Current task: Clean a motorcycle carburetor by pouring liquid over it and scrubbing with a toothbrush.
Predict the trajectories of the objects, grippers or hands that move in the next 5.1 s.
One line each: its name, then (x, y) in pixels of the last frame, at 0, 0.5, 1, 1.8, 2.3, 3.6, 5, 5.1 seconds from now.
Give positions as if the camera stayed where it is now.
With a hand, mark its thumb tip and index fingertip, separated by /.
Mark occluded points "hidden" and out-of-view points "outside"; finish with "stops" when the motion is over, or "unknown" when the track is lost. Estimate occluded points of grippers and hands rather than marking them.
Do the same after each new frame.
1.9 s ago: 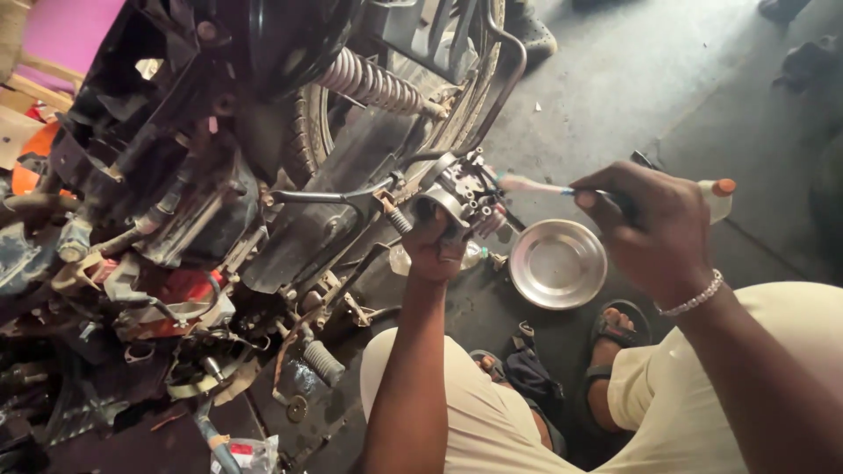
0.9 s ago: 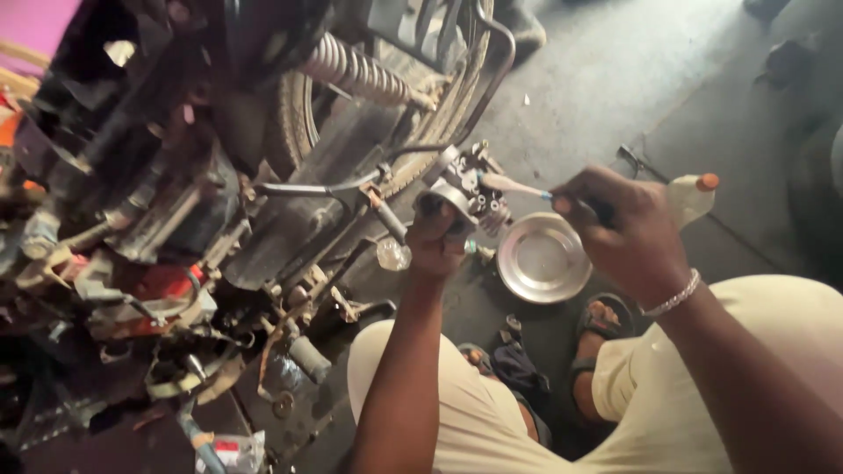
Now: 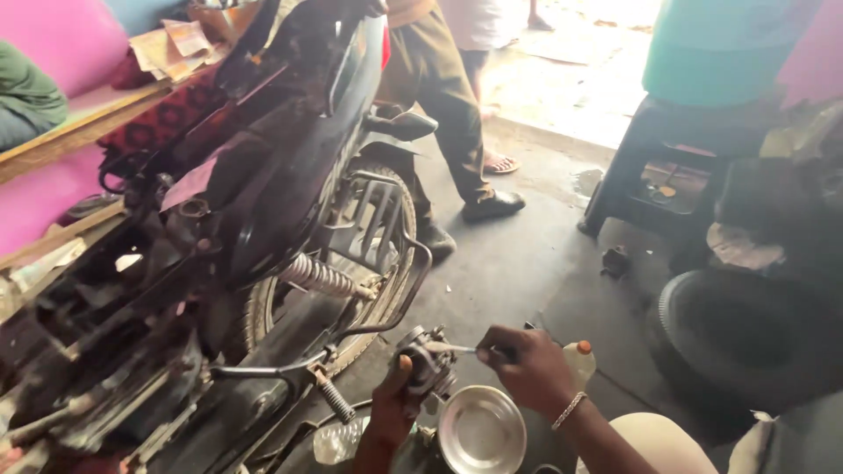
metal carburetor: (427, 363) (407, 337) (418, 339) (380, 346) (389, 334) (432, 348) (436, 366) (439, 370)
blue and white toothbrush: (468, 349) (453, 358) (455, 372) (472, 346) (465, 341) (471, 335) (476, 349) (486, 347)
left hand: (401, 364)/(422, 356) (390, 333)/(392, 321) (438, 344)/(397, 317) (344, 340)/(367, 329) (420, 339)/(365, 312) (448, 374)/(427, 323) (416, 377)/(415, 306) (413, 380)/(432, 315)
right hand: (478, 356)/(481, 354) (468, 368)/(466, 361) (466, 369)/(461, 381) (488, 352)/(485, 345) (487, 347)/(480, 337) (482, 336)/(481, 328) (490, 354)/(488, 348) (503, 348)/(498, 342)

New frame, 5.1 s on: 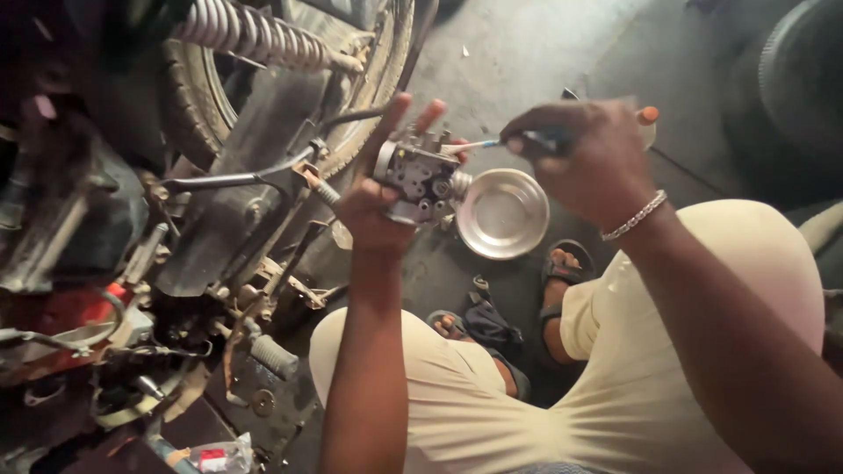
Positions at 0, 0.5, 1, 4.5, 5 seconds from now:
metal carburetor: (421, 182) (413, 158) (403, 208) (443, 169) (445, 179)
blue and white toothbrush: (490, 144) (598, 92) (515, 239) (440, 227) (440, 227)
left hand: (385, 199)/(407, 101) (382, 155)/(397, 167) (380, 199)/(383, 198) (404, 153)/(421, 146) (412, 147)/(458, 156)
right hand: (514, 142)/(507, 134) (571, 133)/(559, 125) (538, 241)/(529, 233) unknown

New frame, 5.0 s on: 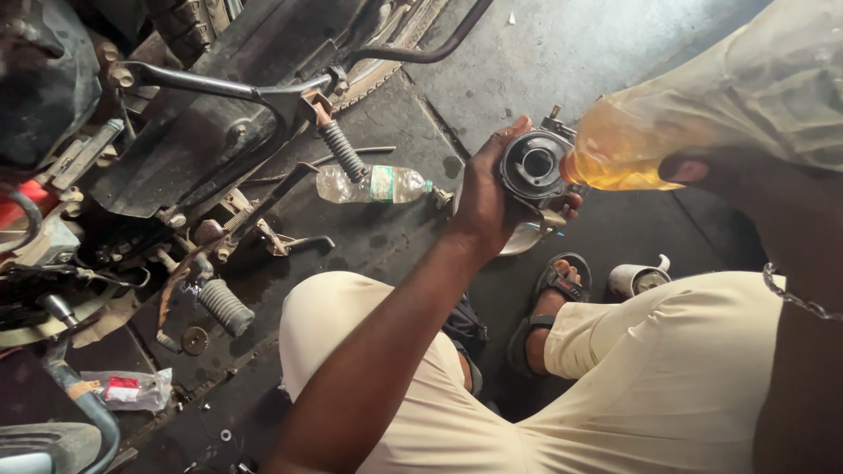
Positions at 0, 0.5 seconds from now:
metal carburetor: (540, 169) (552, 184)
left hand: (515, 120)/(566, 147) (523, 135)/(591, 166)

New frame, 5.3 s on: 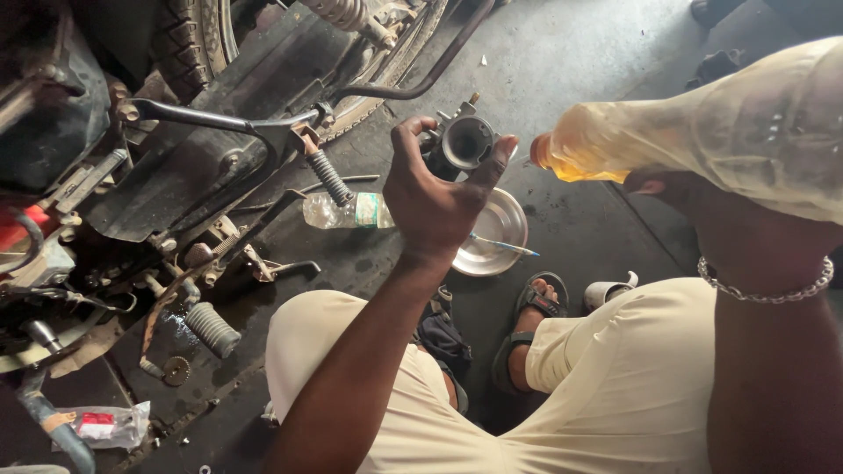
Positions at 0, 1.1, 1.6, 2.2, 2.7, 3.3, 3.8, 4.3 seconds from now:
metal carburetor: (458, 142) (499, 179) (487, 173) (469, 151) (468, 147) (466, 151) (471, 152) (477, 156)
orange-capped plastic bottle of yellow liquid: (705, 132) hidden (696, 153) (697, 144) (699, 74) (679, 134) (730, 141) (724, 143)
left hand: (513, 144)/(434, 124) (473, 134)/(504, 148) (476, 139)/(457, 171) (492, 142)/(440, 140) (512, 165)/(439, 123) (511, 163)/(443, 115) (517, 164)/(447, 119) (523, 170)/(457, 125)

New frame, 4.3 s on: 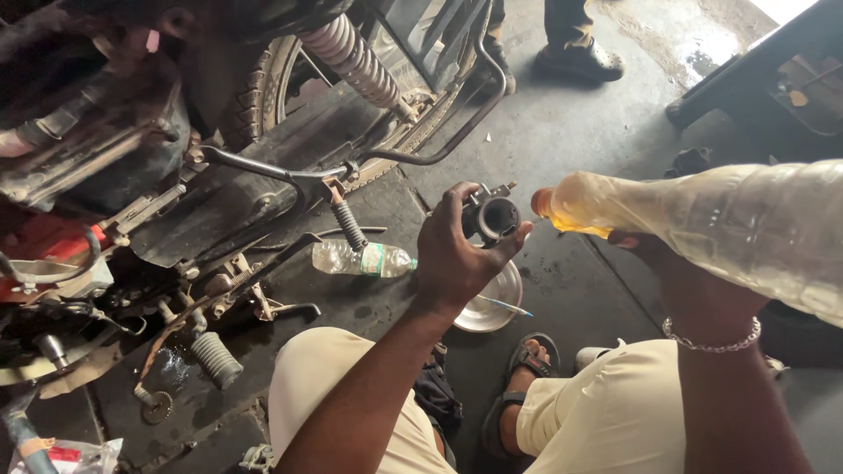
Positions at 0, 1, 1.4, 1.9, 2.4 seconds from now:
orange-capped plastic bottle of yellow liquid: (698, 220) (676, 236) (678, 235) (680, 242) hidden
left hand: (530, 230)/(476, 188) (527, 247)/(490, 179) (523, 251)/(495, 175) (523, 248)/(497, 175) (527, 256)/(498, 175)
right hand: (614, 229)/(672, 180) (681, 285)/(666, 263) (755, 240)/(716, 225) (705, 212)/(638, 202) unknown

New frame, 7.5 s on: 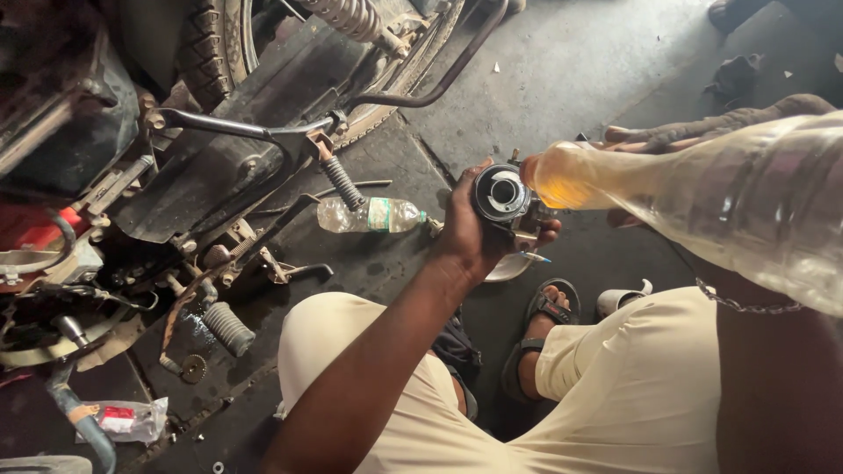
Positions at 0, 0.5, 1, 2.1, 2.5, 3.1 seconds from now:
metal carburetor: (507, 200) (509, 198) (522, 203) (521, 221) (538, 225) (537, 218)
orange-capped plastic bottle of yellow liquid: hidden hidden hidden (796, 67) (739, 132) (747, 134)
left hand: (479, 162)/(541, 176) (480, 160)/(535, 167) (493, 163)/(560, 180) (492, 187)/(535, 208) (501, 190)/(557, 216) (518, 197)/(525, 185)

